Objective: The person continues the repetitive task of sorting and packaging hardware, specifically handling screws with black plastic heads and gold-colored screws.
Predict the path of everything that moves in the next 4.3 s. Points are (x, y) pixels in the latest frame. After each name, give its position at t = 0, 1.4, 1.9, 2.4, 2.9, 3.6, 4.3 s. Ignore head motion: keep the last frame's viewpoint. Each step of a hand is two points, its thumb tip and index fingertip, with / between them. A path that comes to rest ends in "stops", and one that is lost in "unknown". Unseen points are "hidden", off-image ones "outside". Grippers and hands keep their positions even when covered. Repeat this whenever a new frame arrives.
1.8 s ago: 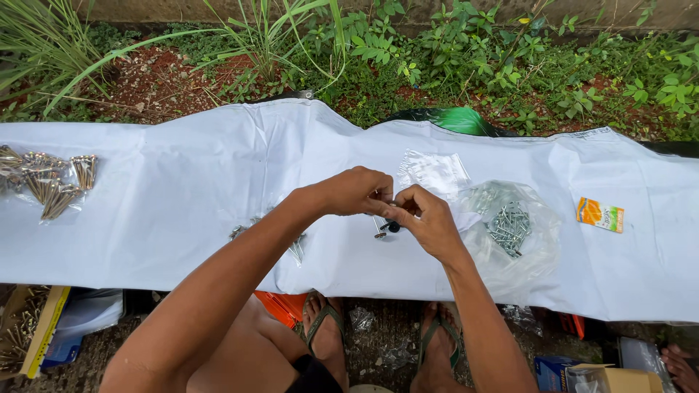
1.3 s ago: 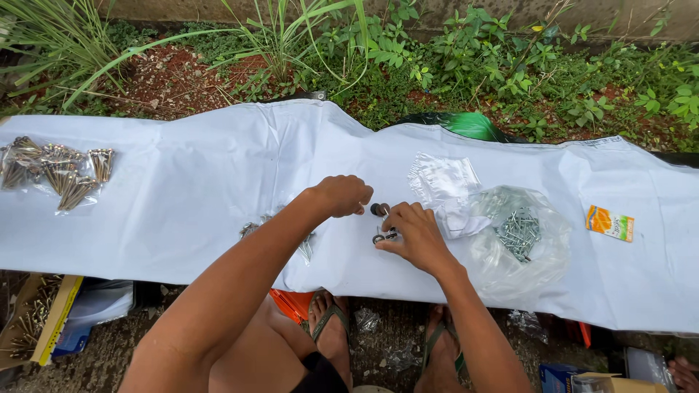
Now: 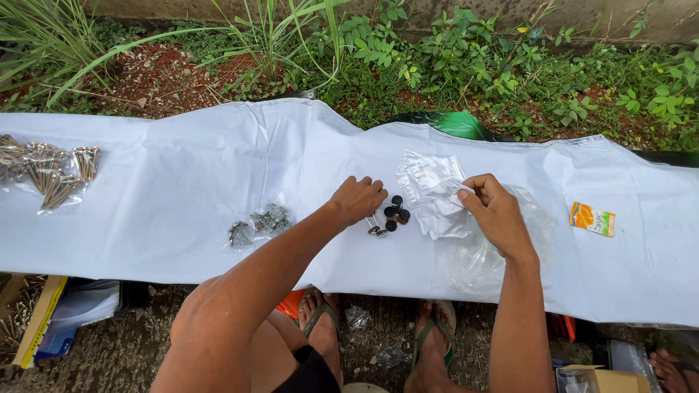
white wiping cloth: (442, 214) (449, 187) (435, 194) (428, 200) (432, 207) (431, 209) (545, 245)
screw with round black head: hidden (445, 169) (430, 172) (429, 174) hidden hidden (432, 174)
left hand: (367, 210)/(374, 197) (446, 169)/(446, 170) (432, 168)/(428, 177) (428, 165)/(427, 166) (424, 177)/(424, 190) (425, 183)/(417, 187) (422, 171)/(434, 171)
right hand: (463, 190)/(465, 188) (451, 176)/(462, 171) (439, 176)/(440, 174) (438, 177)/(438, 169) (440, 175)/(436, 177) (437, 177)/(431, 188) (530, 222)/(527, 223)

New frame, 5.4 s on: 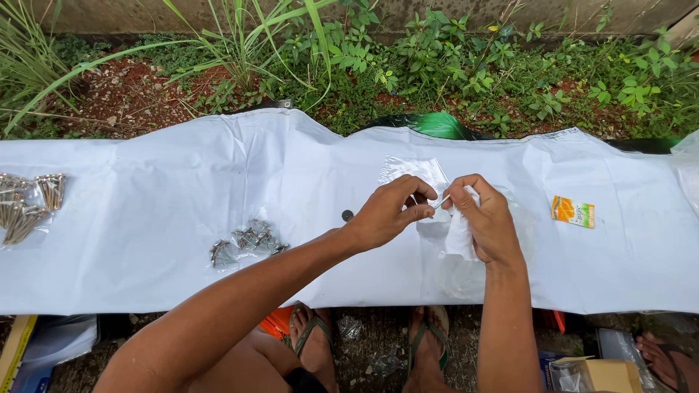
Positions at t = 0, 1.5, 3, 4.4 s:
white wiping cloth: (461, 230) (433, 202) (413, 210) (431, 215)
screw with round black head: (428, 204) (424, 180) (422, 175) (443, 181)
left hand: (433, 206)/(432, 198) (426, 201)/(420, 193) (421, 184)/(422, 182) (429, 183)/(427, 195)
right hand: (455, 183)/(452, 190) (437, 177)/(431, 180) (434, 179)/(435, 182) (460, 185)/(455, 176)

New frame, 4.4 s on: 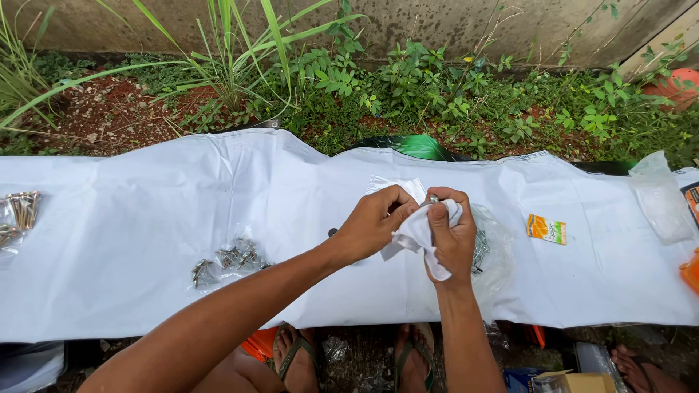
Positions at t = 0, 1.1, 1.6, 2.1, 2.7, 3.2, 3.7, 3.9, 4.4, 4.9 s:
white wiping cloth: (416, 233) (388, 251) (388, 251) (388, 251) (388, 251) (388, 251) (388, 251) (388, 251) (399, 246) (401, 242)
screw with round black head: (426, 201) (400, 216) (404, 198) (406, 191) (405, 208) (409, 213) (340, 247) stops
left hand: (413, 203)/(411, 214) (394, 214)/(389, 221) (386, 190)/(402, 173) (393, 186)/(393, 179) (401, 191)/(403, 185) (412, 210)/(408, 215) (349, 220)/(347, 218) (346, 223)/(348, 217) (331, 236)/(337, 224) (335, 227)/(336, 223)
right hand: (442, 204)/(437, 196) (413, 214)/(403, 214) (430, 211)/(423, 208) (423, 210)/(419, 206) (398, 229)/(416, 181) (409, 212)/(419, 211) (353, 258)/(357, 253) (356, 256)/(360, 245) (414, 238)/(414, 237) (434, 204)/(434, 207)

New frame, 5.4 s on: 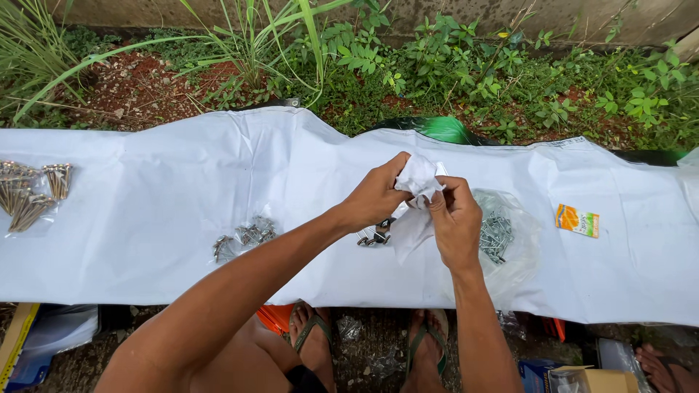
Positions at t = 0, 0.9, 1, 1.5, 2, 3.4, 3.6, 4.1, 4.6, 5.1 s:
white wiping cloth: (416, 203) (460, 220) (458, 219) (432, 221) (513, 216) (515, 234) (476, 233) (443, 209) (463, 218) (441, 208)
screw with round black head: (376, 206) (429, 196) (430, 192) (427, 194) (425, 196) (426, 203) (452, 220) (430, 206) (443, 204) (439, 200)
left hand: (415, 191)/(419, 177) (429, 192)/(427, 194) (430, 188)/(428, 188) (422, 192)/(421, 187) (421, 194)/(417, 194) (433, 213)/(438, 207) (443, 226)/(443, 221) (425, 202)/(422, 200) (441, 209)/(437, 201) (426, 194)/(426, 198)
right hand: (436, 190)/(434, 185) (458, 182)/(442, 197) (452, 183)/(436, 193) (434, 194)/(426, 199) (503, 203)/(503, 198) (503, 209)/(503, 212) (471, 202)/(466, 208) (456, 198)/(441, 196) (473, 181)/(469, 193) (440, 198)/(445, 192)

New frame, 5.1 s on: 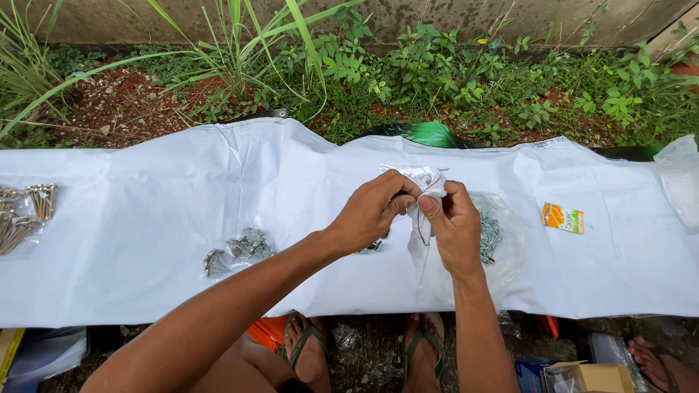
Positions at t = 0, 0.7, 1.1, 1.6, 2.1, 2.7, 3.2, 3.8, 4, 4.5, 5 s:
white wiping cloth: (426, 211) (437, 233) (425, 224) (418, 253) stops
screw with round black head: (424, 202) (420, 197) (416, 198) (394, 211) (398, 199) (398, 192) (400, 192) (406, 192) (409, 194) (414, 204) (404, 203)
left hand: (412, 198)/(412, 201) (408, 199)/(399, 196) (409, 200)/(400, 201) (381, 204)/(377, 206) (383, 186)/(389, 186) (389, 185)/(388, 172) (390, 184)/(391, 177) (398, 183)/(402, 176) (415, 198)/(410, 181) (416, 212)/(413, 200) (403, 206)/(402, 201)
right hand: (426, 201)/(430, 195) (448, 190)/(435, 196) (428, 192)/(442, 206) (411, 218)/(415, 197) (413, 210)/(411, 205) (411, 210)/(411, 205) (408, 208)/(408, 209) (410, 211)/(420, 175) (412, 211)/(416, 179) (414, 207)/(419, 202) (413, 199)/(408, 206)

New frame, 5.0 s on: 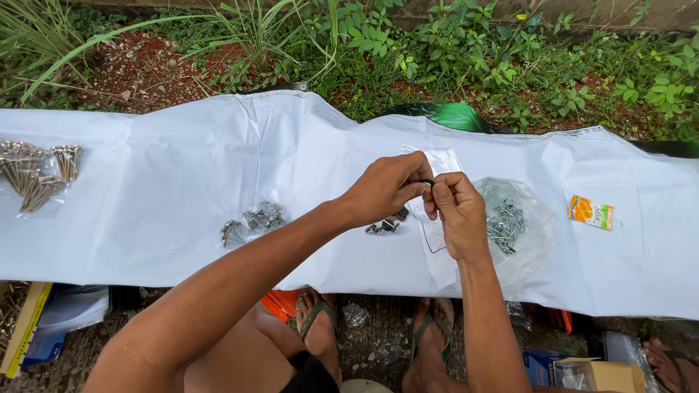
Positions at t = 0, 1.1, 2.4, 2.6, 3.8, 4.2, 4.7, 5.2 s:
white wiping cloth: (436, 241) (438, 226) (438, 224) (451, 229) (434, 172) (434, 211) (455, 232) (455, 232)
screw with round black head: hidden hidden (394, 164) (387, 163) hidden hidden (381, 171) (377, 174)
left hand: (428, 188)/(427, 183) (368, 213)/(369, 202) (402, 168)/(400, 170) (390, 168)/(396, 162) (429, 168)/(420, 166) (426, 162)/(418, 168) (389, 170)/(394, 168) (394, 180)/(388, 184)
right hand: (438, 181)/(431, 188) (435, 185)/(433, 181) (426, 226)/(441, 191) (452, 208)/(451, 206) (438, 165)/(435, 161) (439, 168)/(443, 183) (422, 189)/(434, 174) (428, 182)/(426, 184)

